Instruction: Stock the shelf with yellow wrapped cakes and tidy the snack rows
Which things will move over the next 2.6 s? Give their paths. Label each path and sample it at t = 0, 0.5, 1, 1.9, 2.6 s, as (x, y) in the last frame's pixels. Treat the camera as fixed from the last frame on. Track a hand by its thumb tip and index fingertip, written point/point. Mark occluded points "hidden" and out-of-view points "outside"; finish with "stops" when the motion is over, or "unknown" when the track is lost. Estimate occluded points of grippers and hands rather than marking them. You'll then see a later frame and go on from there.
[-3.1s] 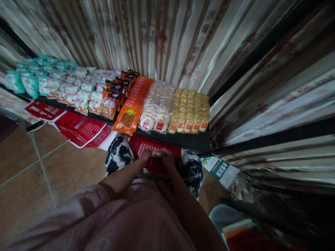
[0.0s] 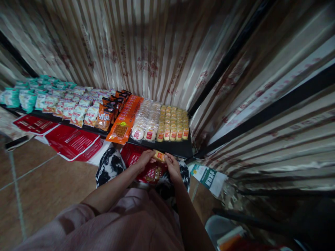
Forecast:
yellow wrapped cake with red label: (160, 156) (165, 155) (171, 151) (168, 139) (167, 139)
left hand: (157, 151)/(156, 155) (163, 160)/(161, 156) (167, 158)/(166, 155) (160, 150)/(163, 142) (159, 148)/(163, 141)
right hand: (165, 155)/(164, 154) (170, 151)/(173, 149) (168, 151)/(173, 148) (167, 140)/(173, 135) (167, 141)/(169, 139)

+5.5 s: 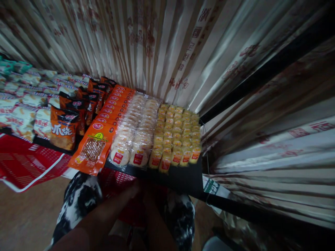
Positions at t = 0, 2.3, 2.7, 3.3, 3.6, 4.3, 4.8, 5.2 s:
yellow wrapped cake with red label: hidden (144, 197) (144, 197) (144, 201) (146, 199) (159, 196) (162, 193) (171, 188)
left hand: (149, 182)/(148, 181) (138, 205)/(141, 196) (140, 205)/(142, 195) (135, 206)/(141, 201) (141, 208)/(142, 200) (148, 204)/(148, 191) (157, 204)/(154, 197) (158, 200)/(162, 194)

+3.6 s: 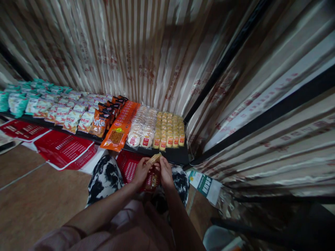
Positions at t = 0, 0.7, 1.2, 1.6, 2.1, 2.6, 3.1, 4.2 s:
yellow wrapped cake with red label: (154, 159) (162, 158) (164, 155) (169, 154) (173, 150) (173, 148) (171, 146) (170, 145)
left hand: (152, 162)/(152, 161) (156, 163)/(155, 157) (161, 162)/(159, 158) (161, 162)/(164, 158) (165, 157)/(169, 154) (163, 157)/(167, 151) stops
right hand: (160, 157)/(158, 156) (168, 157)/(169, 153) (166, 157)/(166, 155) (169, 158)/(170, 154) (169, 153)/(174, 151) (170, 151)/(175, 148) (169, 148)/(174, 145) (170, 149)/(172, 145)

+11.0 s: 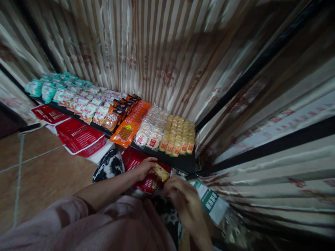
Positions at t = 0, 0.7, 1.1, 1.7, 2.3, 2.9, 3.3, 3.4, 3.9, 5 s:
yellow wrapped cake with red label: (161, 172) (165, 157) (170, 159) (174, 167) (179, 166) (181, 165) (185, 162) (185, 162) (187, 155) (184, 153)
left hand: (156, 167)/(158, 161) (159, 159)/(158, 154) (165, 167)/(166, 164) (168, 175)/(172, 179) (168, 167)/(175, 168) (175, 166)/(178, 166) (177, 165)/(182, 164) (178, 164)/(183, 163) (173, 165)/(181, 159) (173, 164)/(179, 159)

